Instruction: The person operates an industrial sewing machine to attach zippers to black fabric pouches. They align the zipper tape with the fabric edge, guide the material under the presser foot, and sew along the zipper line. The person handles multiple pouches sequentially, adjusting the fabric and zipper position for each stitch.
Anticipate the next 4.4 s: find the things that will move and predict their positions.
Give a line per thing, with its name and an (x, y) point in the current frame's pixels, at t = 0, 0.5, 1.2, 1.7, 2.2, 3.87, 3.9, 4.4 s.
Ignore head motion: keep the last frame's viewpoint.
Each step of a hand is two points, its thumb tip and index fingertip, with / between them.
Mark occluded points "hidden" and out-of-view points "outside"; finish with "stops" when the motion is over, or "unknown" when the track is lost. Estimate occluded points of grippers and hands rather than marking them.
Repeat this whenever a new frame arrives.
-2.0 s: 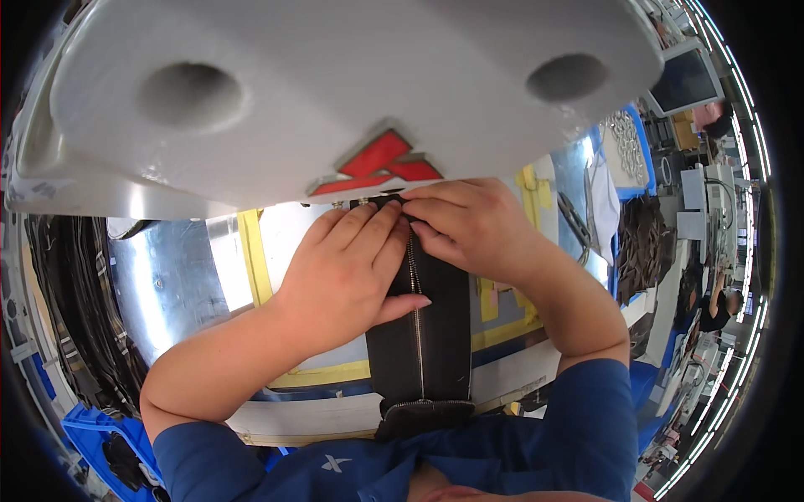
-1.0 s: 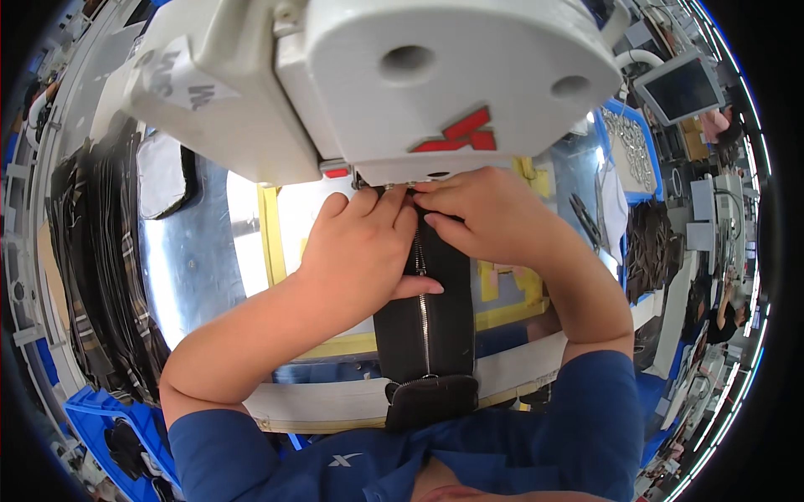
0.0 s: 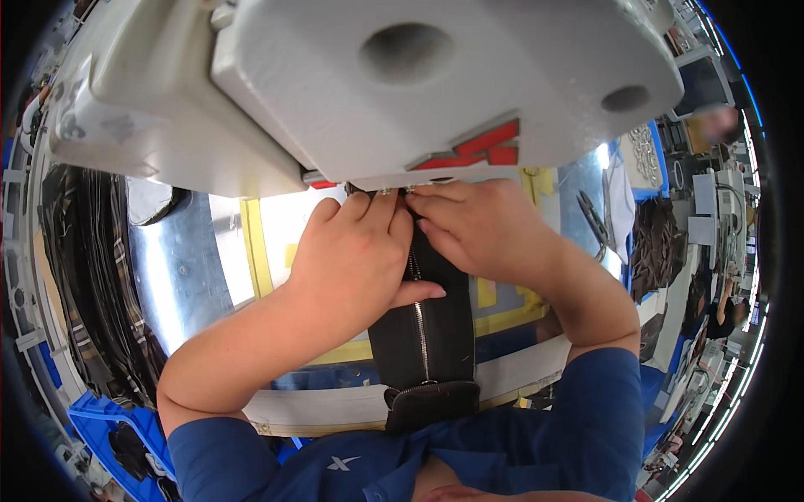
black zippered fabric panel: (421, 314) (417, 312) (431, 301) (435, 305) (444, 312) (450, 306) stops
left hand: (422, 295)/(392, 212) (411, 294)/(396, 201) (411, 271)/(421, 211) (416, 275)/(423, 212) (427, 285)/(438, 237) (436, 294)/(438, 209) stops
right hand: (431, 225)/(419, 204) (422, 231)/(410, 205) (627, 134)/(626, 131) (624, 140)/(628, 138) (638, 131)/(640, 132) (461, 190)/(456, 182) (464, 194)/(457, 184) (465, 227)/(450, 192)

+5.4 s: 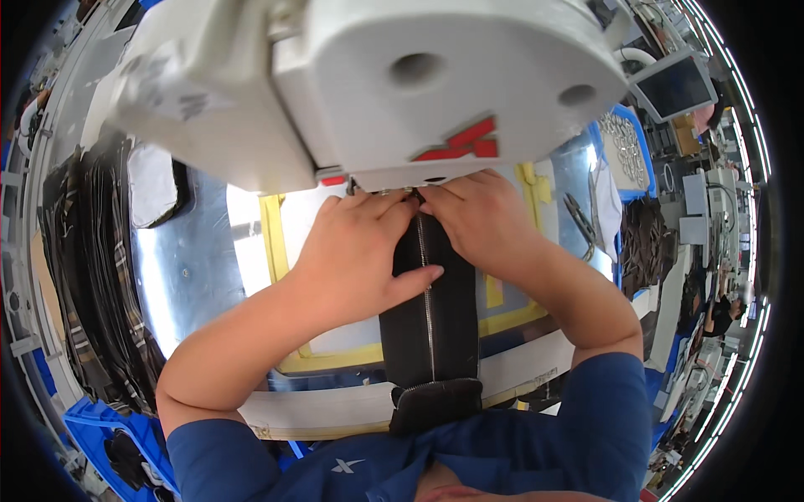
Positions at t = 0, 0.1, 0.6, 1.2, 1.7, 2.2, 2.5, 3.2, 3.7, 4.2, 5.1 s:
black zippered fabric panel: (428, 307) (419, 308) stops
left hand: (425, 273)/(408, 207) (418, 267)/(397, 205) (416, 266)/(397, 206) (416, 280)/(391, 202) (410, 317)/(385, 205) (412, 314)/(383, 202) (410, 313)/(379, 200) (406, 314)/(381, 193) (407, 316)/(380, 196) (409, 308)/(381, 194) (413, 313)/(384, 186)
right hand: (442, 216)/(425, 191) (432, 213)/(415, 192) (430, 218)/(423, 203) (410, 255)/(417, 201) (417, 292)/(420, 198) (413, 289)/(418, 196) (411, 285)/(418, 195) (412, 283)/(416, 192) stops

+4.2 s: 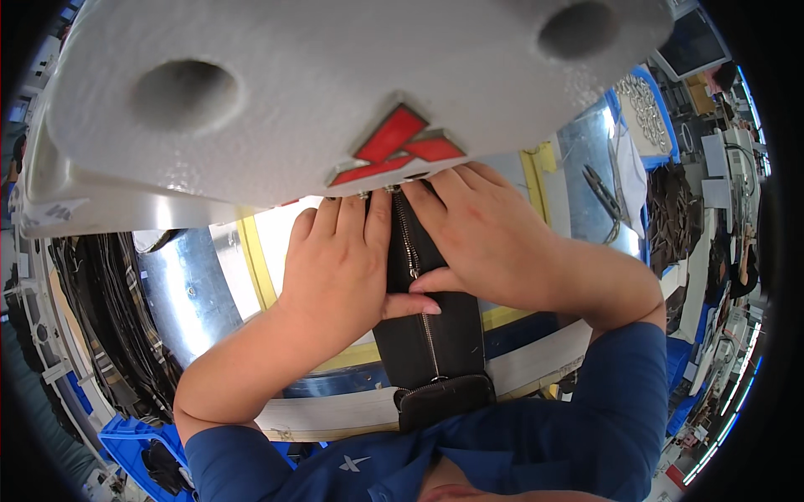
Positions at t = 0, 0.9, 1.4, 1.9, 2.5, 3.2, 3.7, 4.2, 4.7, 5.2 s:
black zippered fabric panel: (423, 310) (423, 312) (422, 312) (426, 314) (425, 310) (431, 378) (439, 377) stops
small black pouch with gray lining: hidden hidden hidden (576, 65) (568, 47) (443, 308) (422, 327) (425, 322) (418, 321) (417, 325)
left hand: (420, 305)/(377, 188) (425, 310)/(379, 178) (423, 303)/(377, 186) (404, 306)/(375, 183) (407, 281)/(369, 211) (399, 264)/(382, 212) (380, 273)/(384, 266) (384, 294)/(386, 279) (379, 282)/(382, 271) (381, 284)/(383, 271)
right hand: (424, 274)/(420, 179) (425, 275)/(417, 177) (424, 275)/(417, 178) (434, 297)/(436, 287) (519, 86)/(539, 88) (460, 235)/(463, 213) (430, 273)/(421, 267) (449, 298)/(434, 284) (425, 280)/(417, 266) (420, 277)/(421, 267)

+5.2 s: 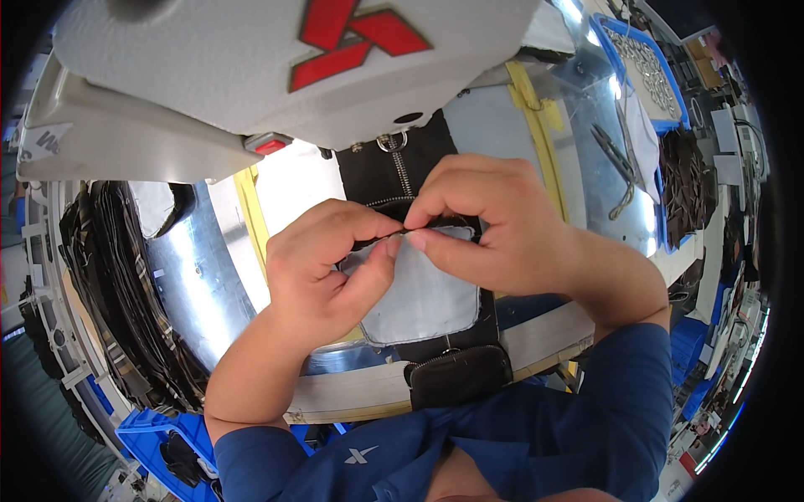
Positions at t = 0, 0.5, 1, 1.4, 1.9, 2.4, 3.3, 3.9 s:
small black pouch with gray lining: (417, 279) (418, 282) (413, 281) (416, 227) (412, 198) (404, 195) (418, 189) (422, 187)
left hand: (386, 248)/(386, 233) (390, 242)/(388, 233) (387, 228)/(380, 219) (358, 162)/(346, 161) (338, 148)/(335, 134) (338, 139)/(320, 111) (349, 145)/(341, 129) (351, 157)/(339, 136)
right hand: (425, 237)/(425, 226) (425, 232)/(424, 221) (418, 216)/(424, 215) (405, 144)/(413, 136) (404, 126)/(418, 124) (393, 124)/(409, 115) (411, 114)/(423, 110) (415, 112)/(432, 110)

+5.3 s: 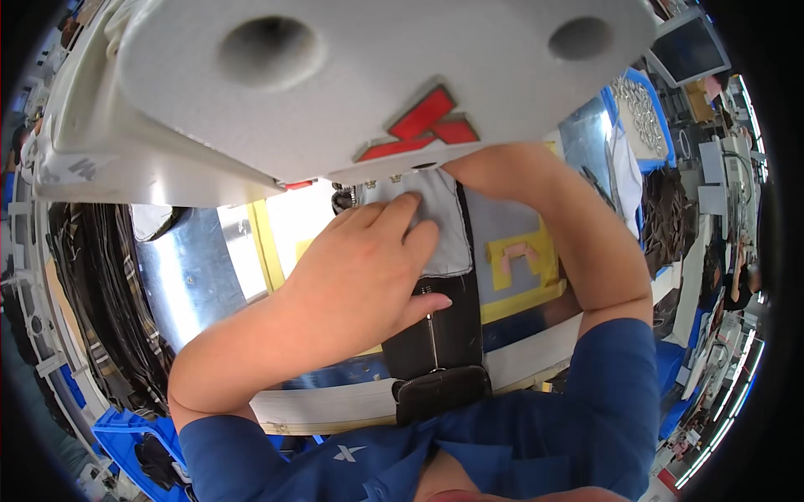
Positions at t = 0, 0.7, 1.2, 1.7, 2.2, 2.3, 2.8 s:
black zippered fabric panel: (433, 316) (421, 322) (420, 325) (421, 331) (437, 327) (439, 325) (422, 302)
small black pouch with gray lining: (417, 220) (402, 218) (401, 220) (393, 220) (415, 212) (416, 212) (407, 207)
left hand: (431, 304)/(418, 240) (409, 306)/(400, 233) (410, 303)/(392, 244) (406, 312)/(392, 242) (430, 307)/(431, 240) (432, 306)/(434, 239) (408, 425)/(433, 404)
right hand: (434, 147)/(443, 146) (422, 153)/(417, 144) (418, 158)/(402, 131) (418, 165)/(411, 141) (439, 143)/(424, 124) (439, 141)/(424, 121) (441, 183)/(446, 147)

